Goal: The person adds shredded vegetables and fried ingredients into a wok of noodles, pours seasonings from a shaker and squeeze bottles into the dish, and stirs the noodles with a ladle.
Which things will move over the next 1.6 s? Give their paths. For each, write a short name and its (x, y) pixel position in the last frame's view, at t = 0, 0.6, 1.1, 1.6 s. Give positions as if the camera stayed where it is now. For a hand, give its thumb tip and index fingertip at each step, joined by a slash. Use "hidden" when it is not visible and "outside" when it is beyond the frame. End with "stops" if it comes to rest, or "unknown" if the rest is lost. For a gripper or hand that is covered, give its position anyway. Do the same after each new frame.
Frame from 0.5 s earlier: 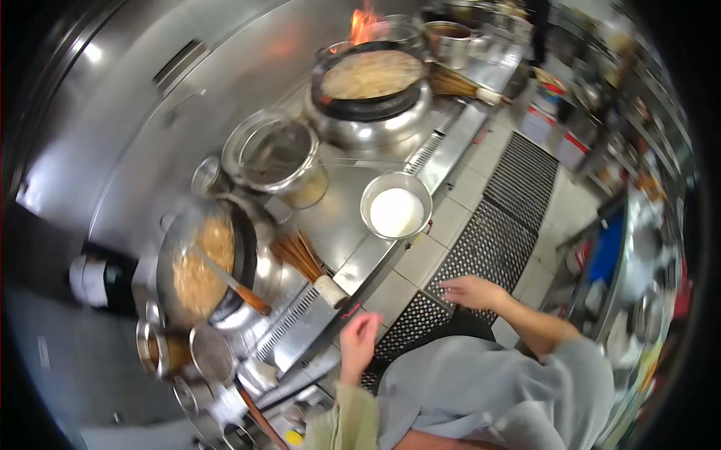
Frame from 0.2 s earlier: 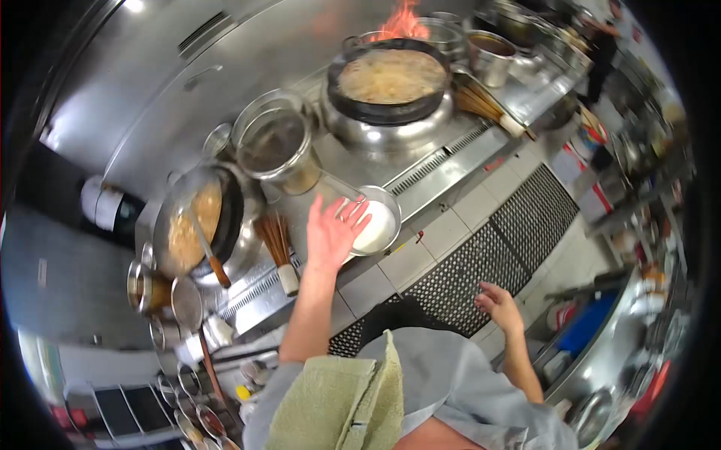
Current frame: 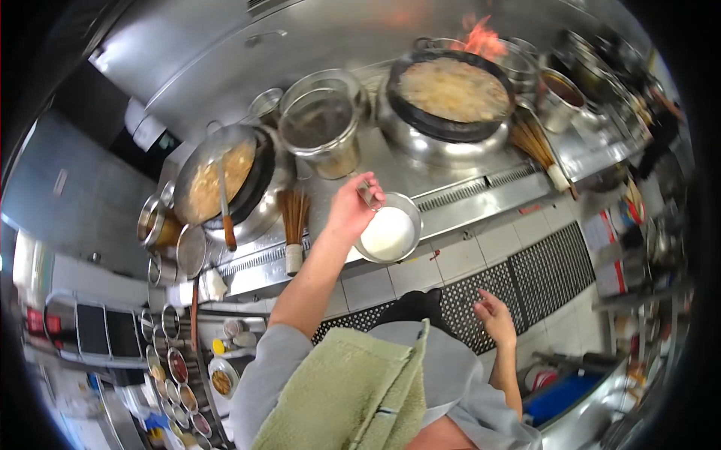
mesh strainer with metal handle: (319, 120) (338, 84) (325, 61) (178, 110)
left hand: (359, 174)/(370, 176) (422, 219)/(421, 223) (239, 331)/(236, 326) (198, 332)/(191, 331)
right hand: (479, 308)/(481, 294) (435, 212)/(419, 215) (349, 150)/(347, 149) (179, 134)/(181, 136)

